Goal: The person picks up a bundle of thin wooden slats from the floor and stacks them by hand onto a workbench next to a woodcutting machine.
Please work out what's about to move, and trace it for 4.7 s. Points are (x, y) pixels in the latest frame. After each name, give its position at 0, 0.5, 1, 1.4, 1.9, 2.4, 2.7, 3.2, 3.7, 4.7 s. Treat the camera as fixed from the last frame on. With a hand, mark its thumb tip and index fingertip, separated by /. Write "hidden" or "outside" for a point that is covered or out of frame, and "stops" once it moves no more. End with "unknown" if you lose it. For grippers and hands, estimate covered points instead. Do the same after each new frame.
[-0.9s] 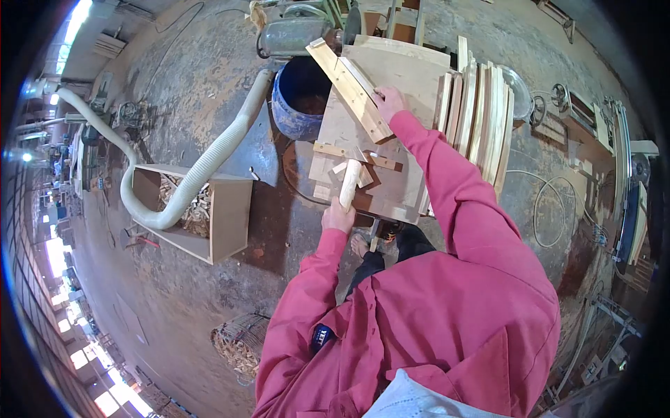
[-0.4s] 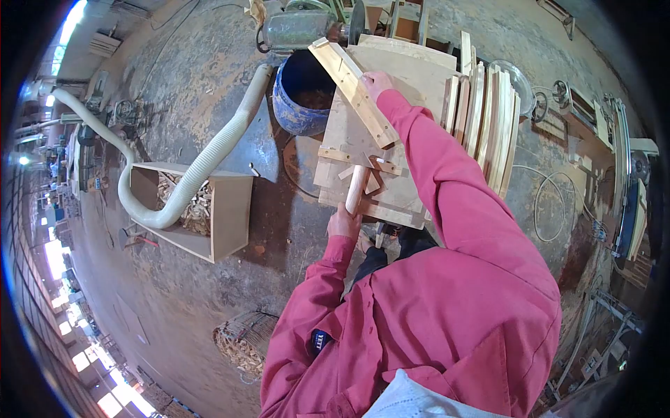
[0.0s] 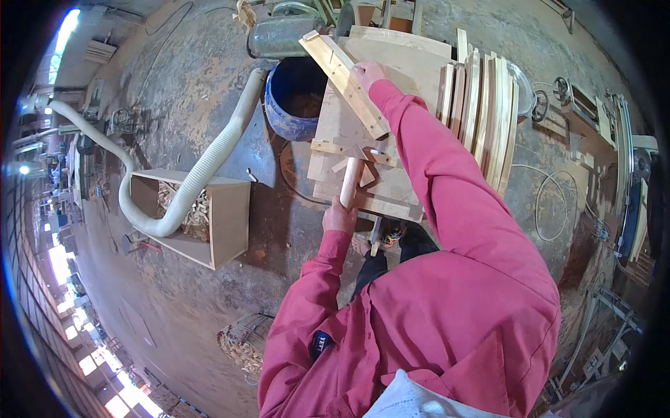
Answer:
short pale wooden slat: (350, 66) (358, 63) (356, 83) (342, 76) (346, 61) (361, 56) (355, 65) (337, 67) (340, 53) (458, 19)
wooden sliding saw table with handle and angled fence: (375, 123) (378, 114) (374, 139) (370, 140) (375, 120) (376, 113) (372, 126) (368, 137) (373, 121) (371, 120)
left hand: (355, 207)/(342, 204) (356, 197)/(343, 195) (351, 225)/(338, 220) (351, 226)/(339, 223) (355, 207)/(342, 204) (357, 192)/(345, 192) (354, 209)/(341, 206) (350, 223)/(338, 220) (354, 207)/(342, 204) (350, 207)/(337, 202)
right hand: (354, 67)/(354, 67) (369, 60)/(372, 60) (365, 95)/(369, 88) (345, 81)/(348, 78) (348, 63)/(349, 61) (365, 47)/(369, 48) (358, 65)/(362, 66) (337, 68)/(342, 69) (338, 53)/(343, 53) (385, 16)/(382, 12)

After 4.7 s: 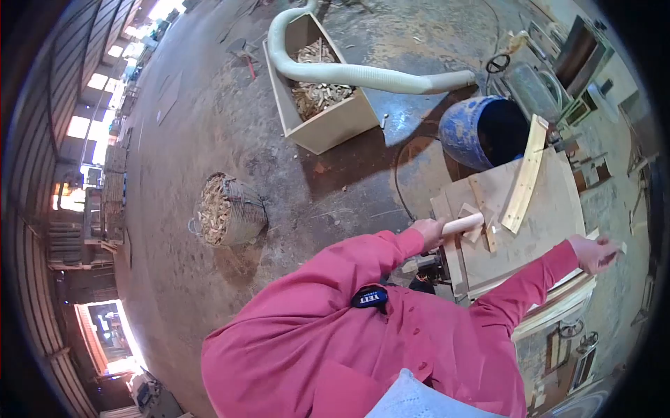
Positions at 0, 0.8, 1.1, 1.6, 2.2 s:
short pale wooden slat: hidden (525, 270) (523, 264) (525, 255) (523, 228)
wooden sliding saw table with handle and angled fence: (515, 217) (500, 228) (501, 226) stops
right hand: (593, 196)/(594, 190) (506, 264)/(526, 265) (503, 266)/(516, 258) (510, 261)/(521, 253) (514, 240)/(528, 236)

